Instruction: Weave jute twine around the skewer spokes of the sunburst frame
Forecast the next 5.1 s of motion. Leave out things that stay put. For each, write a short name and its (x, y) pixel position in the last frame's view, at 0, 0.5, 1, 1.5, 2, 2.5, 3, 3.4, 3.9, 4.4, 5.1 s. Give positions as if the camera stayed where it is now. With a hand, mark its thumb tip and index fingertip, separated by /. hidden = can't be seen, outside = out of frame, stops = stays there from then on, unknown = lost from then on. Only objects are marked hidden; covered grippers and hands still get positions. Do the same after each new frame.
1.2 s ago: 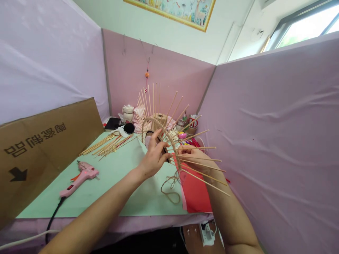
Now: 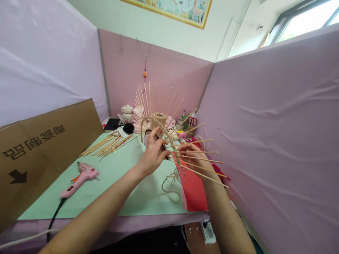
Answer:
skewer sunburst frame: (162, 135) (163, 135) (161, 134) (159, 131) (139, 147) (149, 143) (148, 143) (142, 147) (130, 151) (127, 153) (131, 168)
jute twine strand: (171, 184) (177, 190) (180, 187) (199, 185) (158, 196) (165, 191) (167, 189) (163, 197) (165, 193) (171, 192) (158, 181)
left hand: (168, 149)/(167, 146) (169, 149)/(168, 145) (167, 147)/(165, 144) (166, 146)/(164, 142) (144, 160)/(144, 153) (154, 153)/(154, 148) (164, 163)/(164, 151) (160, 172)/(153, 153) (147, 180)/(135, 163) (143, 181)/(132, 165) (154, 197)/(147, 181)
right hand: (183, 153)/(183, 149) (181, 169)/(181, 176) (190, 179)/(191, 181) (207, 203)/(206, 203) (164, 200)/(162, 204) (161, 180)/(164, 166) (173, 168)/(169, 166) (163, 177)/(160, 171) (171, 187)/(165, 171) (183, 192)/(182, 195) (163, 181)/(163, 182)

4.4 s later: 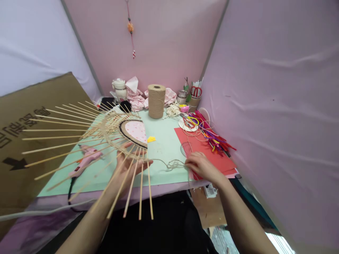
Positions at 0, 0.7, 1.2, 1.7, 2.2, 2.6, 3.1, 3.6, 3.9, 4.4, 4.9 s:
skewer sunburst frame: (120, 131) (128, 147) (117, 153) (124, 152) stops
jute twine strand: (175, 164) (161, 156) (154, 157) (166, 145) (184, 145) (199, 131) (205, 129) (223, 109) (229, 140) (239, 162) (167, 188)
left hand: (144, 158)/(131, 144) (158, 171)/(150, 157) (130, 198)/(135, 197) unknown
right hand: (186, 164)/(186, 166) (166, 156)/(166, 156) (158, 157)/(157, 159) (173, 136)/(174, 139) (210, 106)/(204, 109) (249, 30)/(255, 31) outside outside outside (237, 47)/(237, 50) (177, 166)/(172, 162)

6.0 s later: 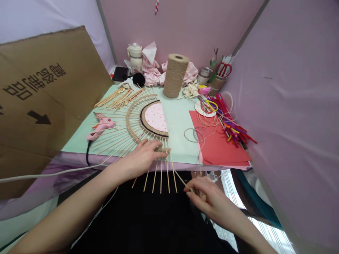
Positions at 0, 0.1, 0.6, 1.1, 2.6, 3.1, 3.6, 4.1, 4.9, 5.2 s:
jute twine strand: (180, 178) (176, 183) (174, 182) (180, 142) (193, 134) (221, 122) (206, 103) (179, 113) (179, 130) (179, 130)
left hand: (150, 155)/(167, 156) (152, 155)/(167, 156) (162, 159)/(168, 156) (160, 160)/(170, 152) (183, 143)/(180, 137) (179, 144)/(179, 149) (189, 139)/(187, 143) (184, 127)/(182, 131) (169, 148)/(171, 145) (167, 149)/(170, 150)
right hand: (187, 191)/(186, 195) (185, 197)/(182, 202) (184, 195)/(180, 201) (191, 135)/(190, 140) (198, 141)/(197, 141) (266, 93)/(264, 96) (236, 67)/(235, 72) (187, 112)/(181, 108) (176, 145)/(180, 134) (176, 141)/(183, 134)

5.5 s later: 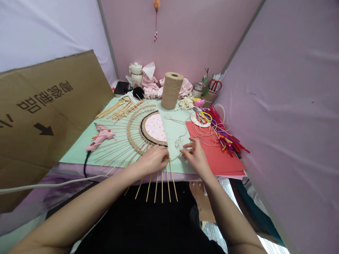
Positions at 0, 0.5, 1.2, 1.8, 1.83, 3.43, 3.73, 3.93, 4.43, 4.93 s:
skewer sunburst frame: (142, 132) (142, 132) (142, 132) (142, 132) (142, 132) (150, 133) (144, 132) stops
jute twine strand: (179, 142) (177, 141) (178, 142) (177, 142) (177, 142) (183, 134) (179, 137) (178, 139) (182, 146) (182, 146)
pink hot glue gun: (101, 137) (101, 137) (99, 137) (100, 137) (100, 137) (75, 151) (78, 138) (100, 134) (139, 148) (147, 152)
left hand: (166, 160)/(167, 160) (168, 159)/(167, 160) (101, 145)/(89, 139) (96, 147)/(90, 137) (95, 147)/(90, 138) (58, 164)/(61, 156) (74, 154)/(79, 143) (97, 151)/(103, 146) (141, 156)/(136, 166) (148, 160)/(138, 171)
right hand: (181, 148)/(188, 139) (174, 157)/(173, 158) (174, 157)/(174, 160) (175, 157)/(174, 161) (175, 157)/(174, 161) (177, 143)/(182, 152) (168, 144)/(170, 154) (167, 149)/(169, 155) (177, 164)/(177, 166) (178, 162)/(178, 165)

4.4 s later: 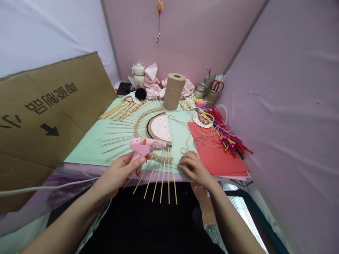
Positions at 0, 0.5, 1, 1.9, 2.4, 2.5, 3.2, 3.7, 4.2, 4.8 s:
pink hot glue gun: (144, 148) (151, 152) (150, 153) (150, 154) (150, 154) (150, 154) (156, 154) (155, 154) (155, 154) (141, 153)
left hand: (145, 156)/(140, 166) (152, 160)/(141, 171) (151, 161)/(140, 172) (152, 161)/(140, 173) (151, 161)/(139, 172) (153, 162)/(141, 173) (159, 160)/(147, 171) (158, 161)/(146, 171) (158, 160)/(146, 171) (145, 160)/(143, 161)

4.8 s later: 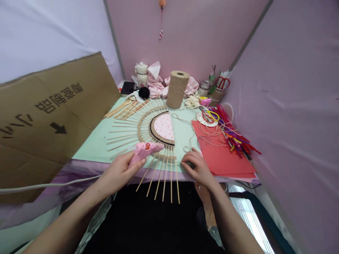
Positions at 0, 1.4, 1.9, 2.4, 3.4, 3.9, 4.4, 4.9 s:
jute twine strand: (189, 145) (189, 145) (189, 145) (191, 141) (184, 136) (185, 139) (180, 144) (177, 146)
pink hot glue gun: (144, 151) (94, 146) stops
left hand: (147, 158)/(145, 160) (171, 158)/(171, 160) (171, 156)/(169, 159) (172, 159)/(169, 160) (171, 158)/(172, 143) (169, 156)/(169, 139) (170, 157)/(172, 144) (169, 158)/(172, 145)
right hand: (183, 162)/(183, 164) (185, 159)/(186, 162) (186, 158)/(187, 162) (180, 159)/(181, 162) (173, 153)/(167, 156) (175, 154)/(170, 157) (184, 149)/(183, 151) (173, 166)/(178, 169)

